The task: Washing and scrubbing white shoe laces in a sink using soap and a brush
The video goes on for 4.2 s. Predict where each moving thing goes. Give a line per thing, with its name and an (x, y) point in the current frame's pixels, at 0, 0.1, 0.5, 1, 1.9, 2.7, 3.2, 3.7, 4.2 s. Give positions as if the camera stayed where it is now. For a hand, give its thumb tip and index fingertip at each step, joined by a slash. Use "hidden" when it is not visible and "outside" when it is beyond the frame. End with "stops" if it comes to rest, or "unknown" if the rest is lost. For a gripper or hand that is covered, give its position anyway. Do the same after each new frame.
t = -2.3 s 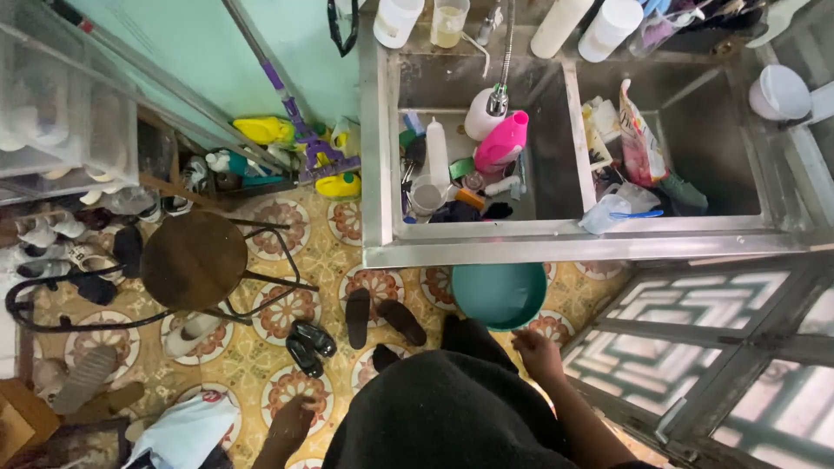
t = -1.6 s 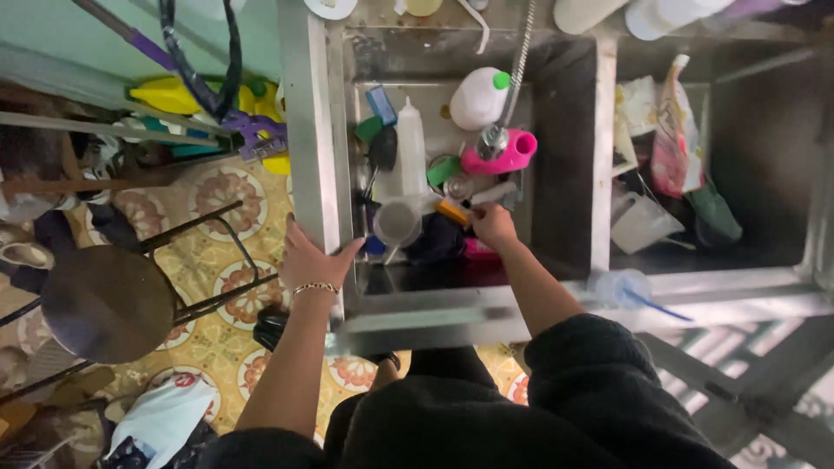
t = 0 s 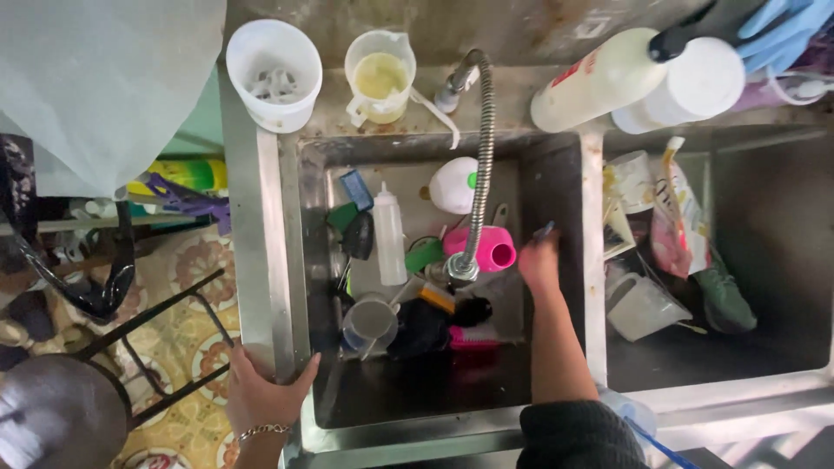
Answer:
white shoelaces: (275, 86) (275, 86) (275, 86) (275, 86) (275, 86) (275, 86) (287, 156) (342, 377) (392, 361)
white plastic tub: (275, 76) (275, 76) (275, 76) (275, 76) (275, 76) (275, 76) (288, 150) (342, 383) (389, 363)
pink detergent bottle: (480, 249) (480, 249) (480, 249) (483, 250) (517, 199) stops
blue toothbrush: (542, 233) (551, 210) (462, 111) (526, 245) (556, 190) (362, 171) (323, 202) (399, 424) (537, 468)
left hand: (318, 357)/(255, 357) (319, 357)/(249, 347) (323, 356)/(266, 359) (328, 360)/(254, 343) (326, 358)/(256, 346) (330, 359)/(261, 334) (330, 356)/(263, 331) (359, 385)/(279, 336) (389, 374)/(359, 337)
right hand: (537, 234)/(540, 243) (538, 218)/(544, 218) (484, 127)/(468, 103) (500, 266)/(511, 224) (528, 218)/(534, 182) (307, 178)/(350, 139) (296, 187)/(306, 191) (374, 406)/(371, 421) outside/(522, 458)

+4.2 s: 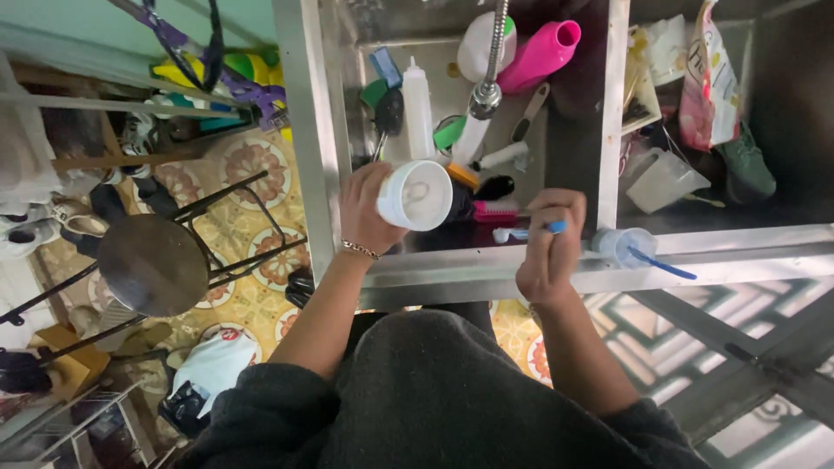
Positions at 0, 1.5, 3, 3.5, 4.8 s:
white shoelaces: (418, 195) (453, 150) hidden hidden (469, 162)
white plastic tub: (416, 195) (440, 153) outside stops
blue toothbrush: (534, 231) (469, 174) (526, 191) (496, 185) hidden
left hand: (416, 210)/(390, 169) (405, 187)/(408, 147) outside (365, 17)/outside (365, 184)/(293, 148)
right hand: (544, 228)/(523, 227) (484, 186)/(475, 179) (528, 195)/(531, 190) (519, 187)/(524, 181) (461, 182)/(475, 169)

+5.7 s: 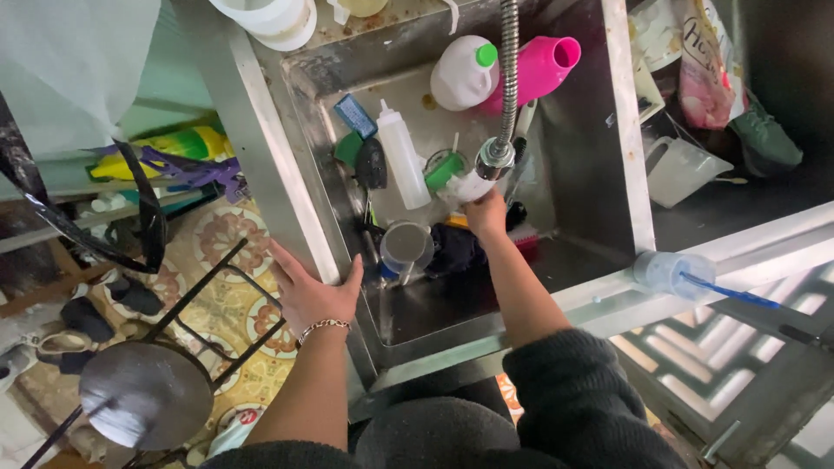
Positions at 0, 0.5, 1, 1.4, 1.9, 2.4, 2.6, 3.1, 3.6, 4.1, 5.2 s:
white shoelaces: (461, 190) (449, 194) (464, 192) (444, 202) (442, 195) (456, 199) (455, 190) (450, 189) (452, 199) (444, 198) (456, 197)
right hand: (460, 199)/(468, 182) (434, 208)/(454, 177) (470, 190)/(484, 185) (463, 179)/(471, 181) (432, 215)/(450, 179) (469, 192)/(466, 186) (486, 181)/(472, 171) (470, 179)/(472, 177) (450, 177)/(456, 182) (435, 205)/(449, 184) (487, 170)/(468, 178)

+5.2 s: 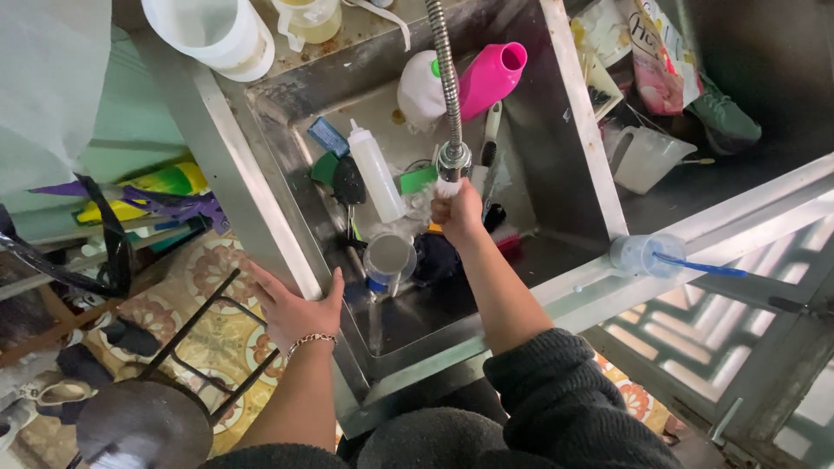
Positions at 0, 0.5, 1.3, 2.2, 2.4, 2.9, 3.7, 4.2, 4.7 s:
white shoelaces: (434, 199) (429, 198) (439, 194) (505, 214) (460, 250) (398, 252) (425, 245) (474, 269) (463, 306)
left hand: (341, 273)/(249, 266) (342, 275)/(249, 266) (343, 273)/(252, 267) (345, 272)/(254, 265) (350, 274)/(260, 264) (347, 272)/(258, 265) (347, 266)/(257, 257) (407, 249)/(420, 217) (381, 283)/(450, 215)
right hand: (461, 170)/(443, 180) (448, 182)/(450, 188) (448, 180)/(448, 190) (534, 197)/(503, 197) (470, 219)/(460, 246) (383, 263)/(387, 261) (433, 214)/(408, 228) (506, 199)/(453, 248) (481, 302)/(471, 240)

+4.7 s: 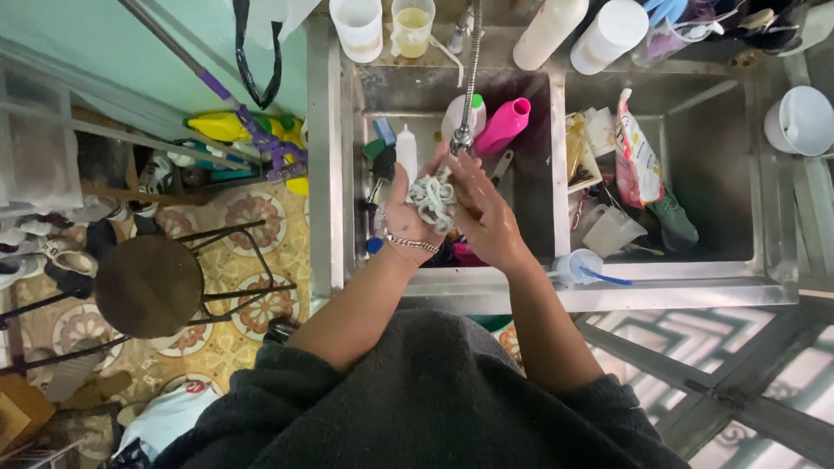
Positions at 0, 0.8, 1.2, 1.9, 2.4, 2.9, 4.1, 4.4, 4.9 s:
left hand: (393, 159)/(444, 140) (427, 156)/(442, 155) (445, 174)/(481, 172) (437, 156)/(476, 150) (442, 181)/(440, 141) (460, 165)/(476, 160) (468, 170)/(463, 144) (457, 163)/(471, 159) (460, 155)/(471, 146)
right hand: (444, 205)/(451, 157) (454, 173)/(448, 126) (454, 172)/(450, 131) (438, 204)/(429, 159) (461, 181)/(447, 148) (468, 169)/(473, 118) (472, 170)/(475, 120) (481, 173)/(490, 118) (455, 191)/(468, 139)

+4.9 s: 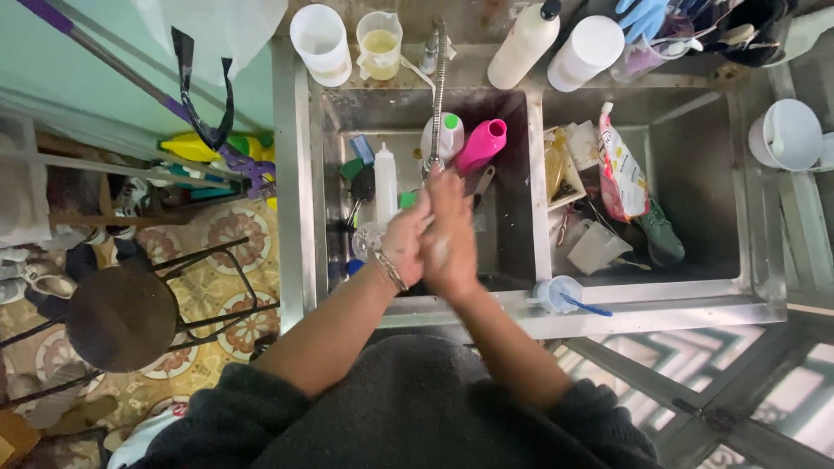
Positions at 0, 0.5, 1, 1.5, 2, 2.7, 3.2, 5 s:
white shoelaces: hidden (449, 236) (452, 228) (414, 225) (434, 208) (462, 216) (452, 224) hidden
left hand: (431, 192)/(444, 178) (450, 209)/(463, 206) (409, 243)/(432, 184) (398, 193)/(422, 197) (329, 223)/(357, 220) (416, 215)/(428, 210) (411, 192)/(442, 173) (403, 233)/(404, 222)
right hand: (426, 231)/(437, 178) (422, 234)/(432, 180) (422, 225)/(432, 183) (411, 235)/(405, 201) (440, 193)/(438, 189) (489, 203)/(474, 220) (462, 235)/(443, 199) (403, 232)/(392, 187)

